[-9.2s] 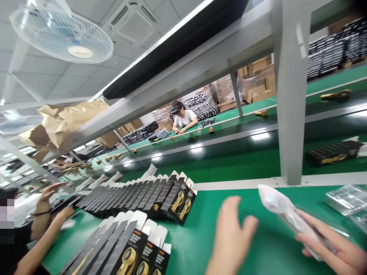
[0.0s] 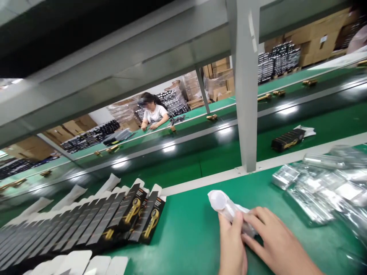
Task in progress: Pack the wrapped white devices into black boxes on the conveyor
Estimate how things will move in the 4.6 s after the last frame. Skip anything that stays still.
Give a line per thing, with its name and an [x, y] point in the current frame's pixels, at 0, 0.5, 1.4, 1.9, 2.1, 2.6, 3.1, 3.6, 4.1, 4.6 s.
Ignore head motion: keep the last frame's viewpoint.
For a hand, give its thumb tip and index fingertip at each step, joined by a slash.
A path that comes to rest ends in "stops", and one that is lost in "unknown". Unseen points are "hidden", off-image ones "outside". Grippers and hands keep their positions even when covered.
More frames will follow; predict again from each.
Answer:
white wrapped device: [231, 212] [244, 210] [249, 206] [253, 228] [252, 228] [254, 228] [252, 230] [241, 227] [242, 231] [248, 203]
clear plastic cover: [241, 221] [253, 219] [261, 209] [263, 229] [263, 227] [265, 227] [264, 230] [257, 224] [256, 228] [267, 202]
black product box: hidden hidden [216, 209] [229, 230] [228, 229] [229, 230] [230, 230] [221, 226] [224, 229] [203, 214]
left hand: [237, 209]/[226, 198] [252, 224]/[240, 204] [228, 219]/[213, 204] [250, 260]/[227, 220] [249, 256]/[226, 219] [250, 257]/[227, 220] [252, 257]/[228, 219] [242, 249]/[223, 213] [247, 253]/[227, 216] [215, 223]/[199, 203]
right hand: [245, 233]/[240, 221] [252, 226]/[242, 206] [261, 209]/[249, 202] [264, 233]/[249, 224] [264, 232]/[248, 222] [266, 231]/[250, 219] [266, 239]/[247, 227] [260, 226]/[250, 223] [252, 230]/[245, 228] [268, 200]/[257, 196]

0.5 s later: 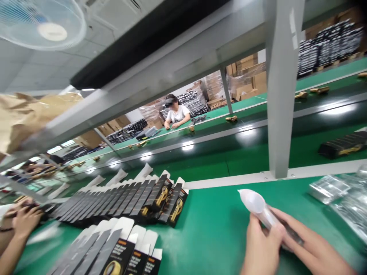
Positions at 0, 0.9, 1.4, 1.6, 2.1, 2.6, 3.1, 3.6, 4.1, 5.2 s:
white wrapped device: [267, 216] [275, 213] [278, 236] [277, 235] [280, 236] [277, 238] [265, 232] [266, 236] [274, 209] [272, 234]
clear plastic cover: [279, 225] [290, 216] [292, 236] [291, 234] [294, 236] [292, 238] [284, 230] [282, 233] [299, 210] [287, 233]
black product box: hidden [242, 207] [257, 226] [258, 225] [259, 226] [266, 227] [266, 218] [271, 220] [241, 204] [266, 219]
left hand: [278, 228]/[265, 207] [249, 219]/[234, 202] [274, 263]/[248, 220] [272, 259]/[248, 219] [274, 260]/[249, 220] [276, 261]/[250, 219] [265, 250]/[245, 212] [271, 255]/[249, 216] [236, 220]/[220, 198] [273, 257]/[248, 215]
right hand: [277, 232]/[267, 210] [290, 215]/[275, 207] [293, 241]/[274, 228] [293, 240]/[273, 226] [294, 239]/[275, 224] [295, 247]/[272, 230] [287, 232]/[275, 228] [278, 234]/[269, 231] [299, 207]/[285, 202] [282, 233]/[271, 227]

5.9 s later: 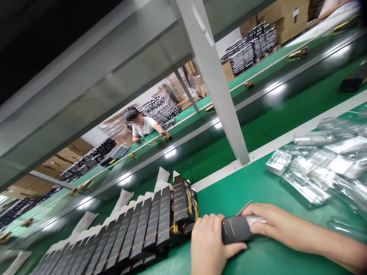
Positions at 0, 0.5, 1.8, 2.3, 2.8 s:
white wrapped device: [254, 222] [244, 220] [224, 150] stops
black product box: [231, 230] [237, 231] [211, 157] stops
white wrapped device: [162, 180] [162, 180] [176, 170] [172, 152] [255, 218]
left hand: [251, 251]/[224, 222] [245, 247]/[224, 217] [179, 163]/[175, 163] [177, 143]/[178, 145] [234, 202]/[244, 196]
right hand: [251, 227]/[242, 224] [246, 214]/[244, 221] unknown

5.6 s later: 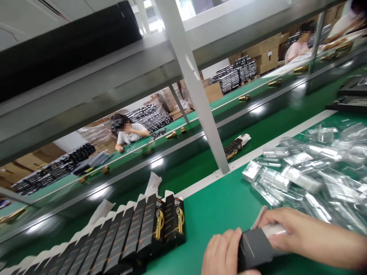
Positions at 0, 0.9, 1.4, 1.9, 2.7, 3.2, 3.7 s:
white wrapped device: [273, 231] [249, 132] stops
black product box: [252, 249] [193, 168] stops
white wrapped device: [153, 185] [153, 185] [172, 170] [213, 225] [211, 221] [228, 199] [246, 215]
clear plastic cover: hidden hidden hidden [238, 206] [225, 221] [240, 200] [259, 212]
black product box: [175, 220] [175, 220] [175, 220] [175, 220] [175, 220] [184, 212] [212, 231]
left hand: outside/[241, 231] [183, 163]/[178, 161] [178, 165]/[177, 168] [206, 208]/[214, 201] [218, 216]/[216, 206] [192, 219]/[177, 206] [225, 241]/[208, 220]

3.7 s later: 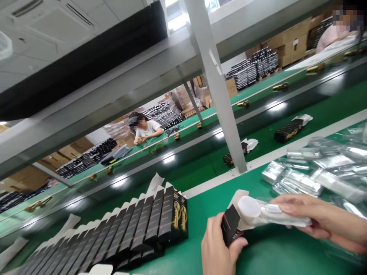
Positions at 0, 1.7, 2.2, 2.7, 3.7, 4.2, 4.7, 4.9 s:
white wrapped device: [270, 213] [221, 150] stops
black product box: [231, 225] [211, 157] stops
white wrapped device: [155, 183] hidden [186, 153] [236, 216] [232, 216] [238, 205] [245, 193] [247, 189]
clear plastic cover: hidden hidden [295, 172] [278, 188] [243, 220] [251, 207] [258, 196] [261, 191]
black product box: hidden hidden hidden [167, 215] [167, 215] [159, 219] [229, 215] [229, 212]

